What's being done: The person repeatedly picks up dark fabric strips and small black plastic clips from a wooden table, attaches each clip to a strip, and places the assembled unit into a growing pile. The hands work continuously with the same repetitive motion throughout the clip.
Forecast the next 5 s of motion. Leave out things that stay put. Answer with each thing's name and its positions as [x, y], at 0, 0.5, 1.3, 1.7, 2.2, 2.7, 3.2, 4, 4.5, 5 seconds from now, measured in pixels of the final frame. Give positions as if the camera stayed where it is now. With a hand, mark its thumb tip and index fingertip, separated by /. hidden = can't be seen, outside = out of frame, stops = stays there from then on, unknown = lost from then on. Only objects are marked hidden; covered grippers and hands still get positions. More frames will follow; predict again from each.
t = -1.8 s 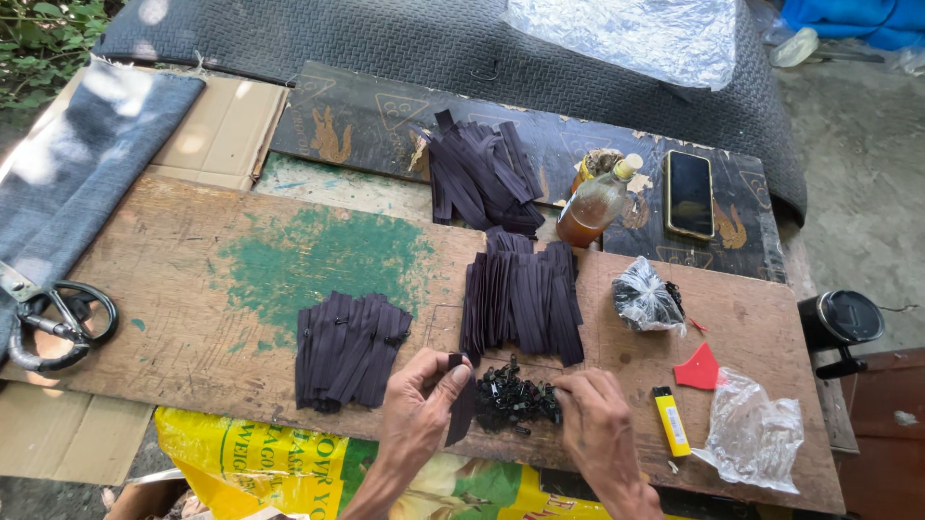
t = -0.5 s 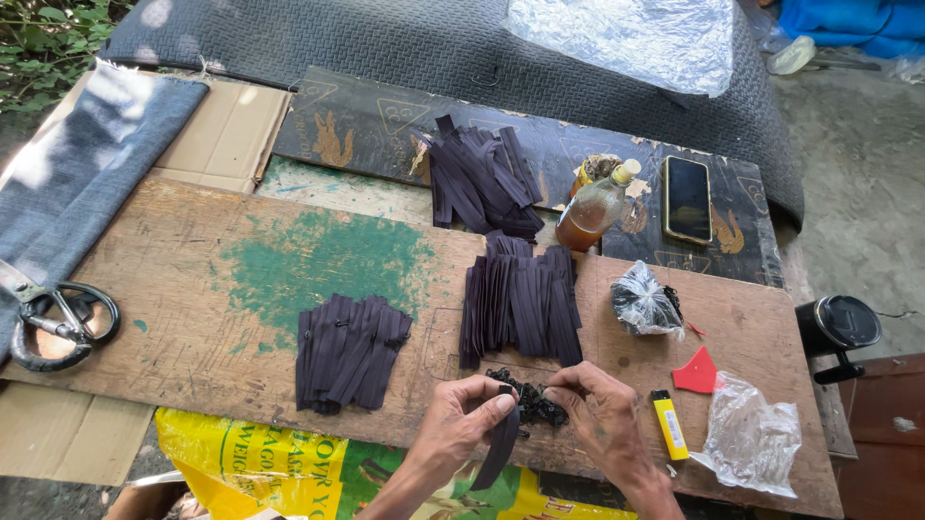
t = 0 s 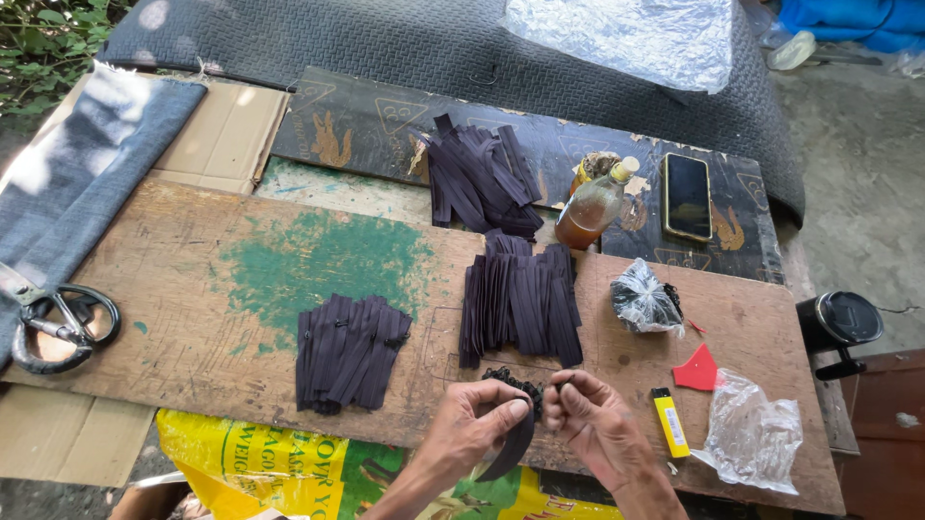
small black zipper slider clip: [556, 389] [544, 404] [540, 404] [537, 405] [532, 401] [525, 392] [532, 418] [529, 424] stops
right hand: [571, 392]/[561, 383] [560, 402]/[551, 394] [553, 404]/[546, 399] [549, 404]/[542, 397] [538, 403]/[534, 398] [532, 403]/[530, 374] [540, 424]/[538, 376] [534, 425]/[527, 409] [538, 430]/[535, 418] [541, 425]/[534, 404]

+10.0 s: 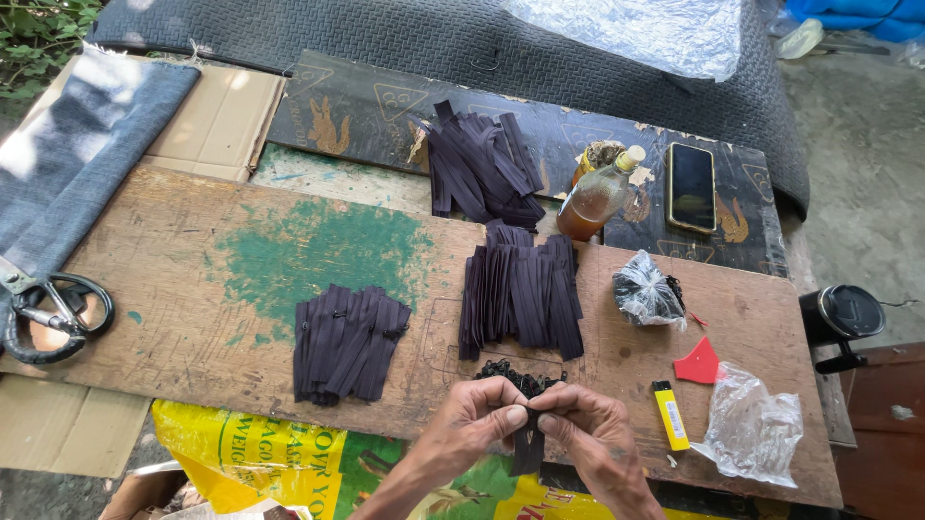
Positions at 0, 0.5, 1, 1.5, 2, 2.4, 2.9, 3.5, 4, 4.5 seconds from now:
small black zipper slider clip: [532, 425] [533, 424] [535, 420] [536, 419] [537, 419] [534, 414] [529, 401] [526, 396] [530, 403] [539, 397]
left hand: [524, 412]/[524, 417] [526, 412]/[525, 415] [524, 411]/[527, 414] [528, 406]/[529, 410] [529, 409]/[529, 415] [525, 403]/[528, 407] [522, 384]/[522, 397] [523, 378]/[520, 394] [521, 379]/[522, 392] [528, 421]/[528, 367]
right hand: [545, 423]/[538, 408] [541, 421]/[539, 410] [540, 419]/[551, 405] [542, 417]/[546, 411] [544, 417]/[546, 413] [544, 416]/[557, 391] [545, 409]/[555, 398] [534, 410]/[532, 391] [539, 412]/[541, 406] [548, 402]/[543, 398]

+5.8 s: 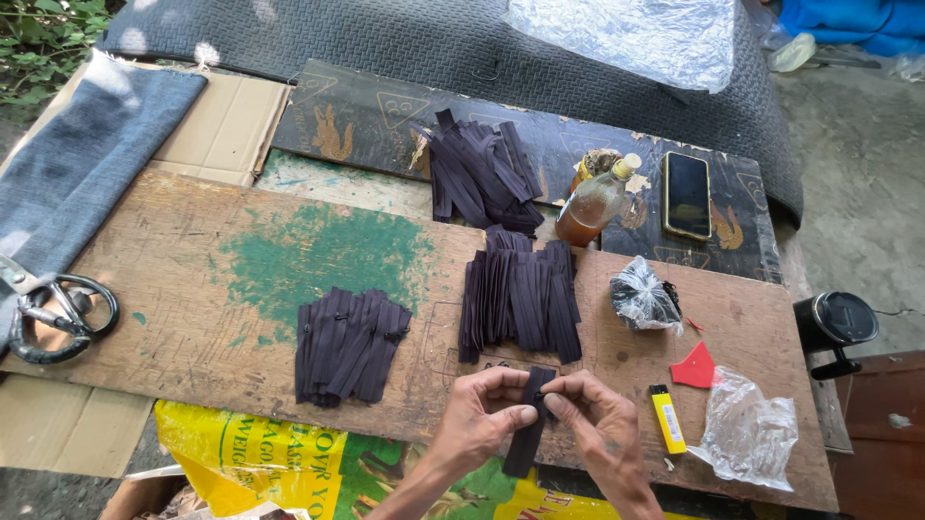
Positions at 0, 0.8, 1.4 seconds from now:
dark fabric zipper strip: [528, 425] [534, 449] [527, 419]
small black zipper slider clip: [539, 396] [583, 367] [553, 397]
left hand: [538, 415]/[538, 382] [541, 441]/[542, 417] [534, 415]/[536, 412]
right hand: [547, 404]/[544, 395] [587, 373]/[587, 368] [561, 407]/[557, 391]

